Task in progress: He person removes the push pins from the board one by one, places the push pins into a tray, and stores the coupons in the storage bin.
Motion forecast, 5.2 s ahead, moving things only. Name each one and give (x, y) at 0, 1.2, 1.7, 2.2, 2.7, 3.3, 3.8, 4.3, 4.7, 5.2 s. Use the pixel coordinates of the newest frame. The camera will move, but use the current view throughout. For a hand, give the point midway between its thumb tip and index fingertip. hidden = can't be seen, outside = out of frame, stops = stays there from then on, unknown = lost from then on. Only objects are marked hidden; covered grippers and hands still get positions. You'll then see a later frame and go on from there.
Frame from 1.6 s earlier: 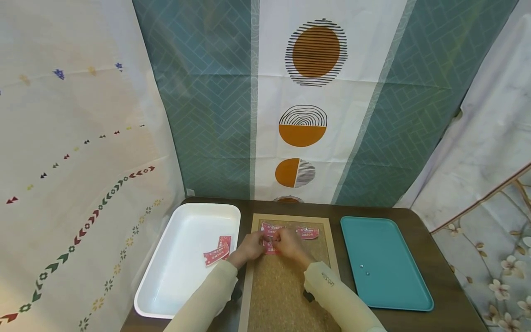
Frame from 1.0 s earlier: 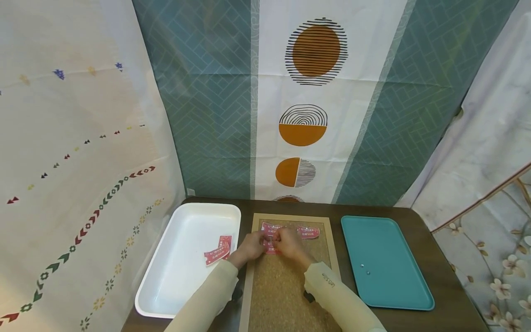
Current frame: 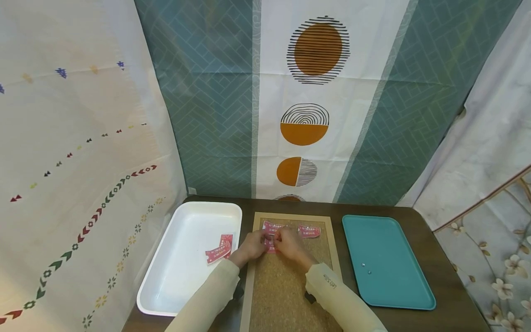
pink coupon: (270, 246) (270, 247) (273, 245) (268, 236) (240, 223) (223, 228) (216, 239) stops
small push pin: hidden hidden (282, 237) (292, 234) (309, 234) (332, 232) (352, 244) (356, 252) stops
left hand: (267, 244) (267, 243) (265, 239) (257, 229) (232, 221) (211, 228) (207, 236) (211, 229) (220, 223) (239, 220)
right hand: (273, 243) (274, 242) (278, 239) (289, 235) (306, 235) (330, 234) (350, 244) (353, 251) (350, 247) (321, 234)

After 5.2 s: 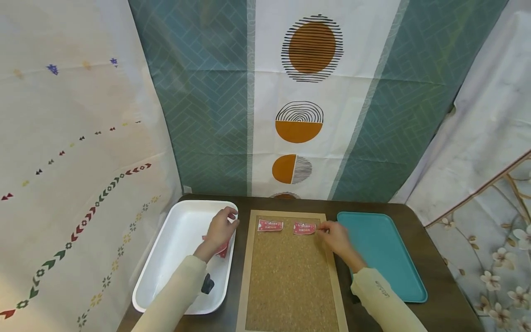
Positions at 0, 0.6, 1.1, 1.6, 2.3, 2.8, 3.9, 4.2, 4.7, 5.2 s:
left hand: (235, 218) (245, 217) (254, 216) (261, 220) (262, 222) stops
right hand: (316, 231) (295, 227) (285, 224) (276, 224) (271, 224) stops

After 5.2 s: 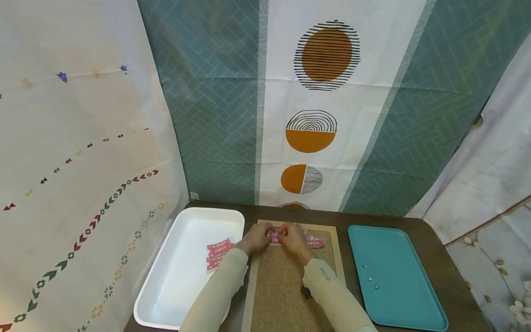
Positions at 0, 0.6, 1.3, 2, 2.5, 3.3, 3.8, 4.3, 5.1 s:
pink coupon: (275, 239) (275, 239) (275, 239) (278, 239) (278, 233) (260, 229) (247, 231) (236, 235) (228, 246)
small push pin: (278, 233) (277, 234) (279, 232) (285, 233) (299, 231) (321, 234) (331, 238) (343, 241) (359, 252)
left hand: (270, 236) (271, 236) (269, 235) (270, 232) (267, 227) (248, 223) (235, 225) (225, 229) (217, 241)
right hand: (276, 236) (275, 236) (276, 233) (284, 234) (297, 233) (318, 235) (329, 238) (341, 243) (357, 254)

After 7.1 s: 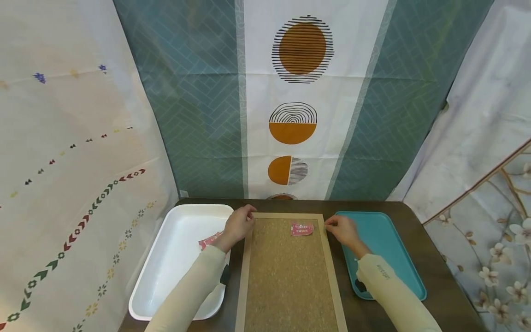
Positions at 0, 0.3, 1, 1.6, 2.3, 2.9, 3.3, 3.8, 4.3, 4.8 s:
left hand: (252, 215) (262, 217) (277, 226) (285, 228) (292, 227) stops
right hand: (323, 225) (318, 223) (305, 226) (300, 225) stops

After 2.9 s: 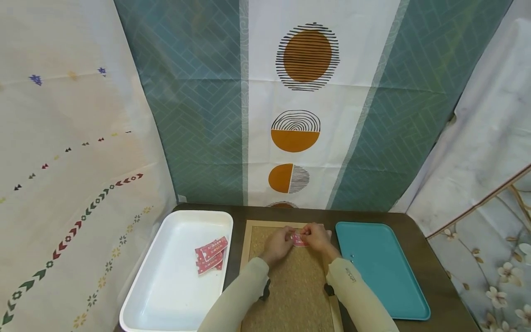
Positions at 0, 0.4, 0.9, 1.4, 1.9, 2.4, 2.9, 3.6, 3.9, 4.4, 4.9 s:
pink coupon: (299, 239) (298, 239) (298, 239) (298, 240) (298, 240) (298, 241) (297, 239) (295, 238) (292, 236) (284, 234) (270, 225)
small push pin: (302, 234) (301, 234) (302, 235) (302, 235) (302, 235) (301, 236) (301, 234) (304, 232) (306, 234) (310, 237) (320, 240)
left hand: (292, 236) (292, 236) (292, 236) (292, 237) (291, 237) (291, 238) (291, 237) (287, 235) (281, 231) (274, 229) (260, 222)
right hand: (299, 236) (299, 236) (300, 236) (299, 236) (299, 237) (299, 237) (297, 234) (302, 233) (303, 236) (308, 237) (319, 240)

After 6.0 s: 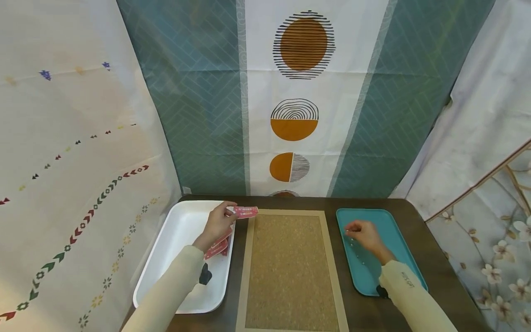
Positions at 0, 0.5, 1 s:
pink coupon: (246, 212) (226, 218) (218, 231)
small push pin: (346, 232) (354, 240) (354, 246)
left hand: (234, 210) (214, 218) (207, 229)
right hand: (344, 232) (353, 241) (354, 247)

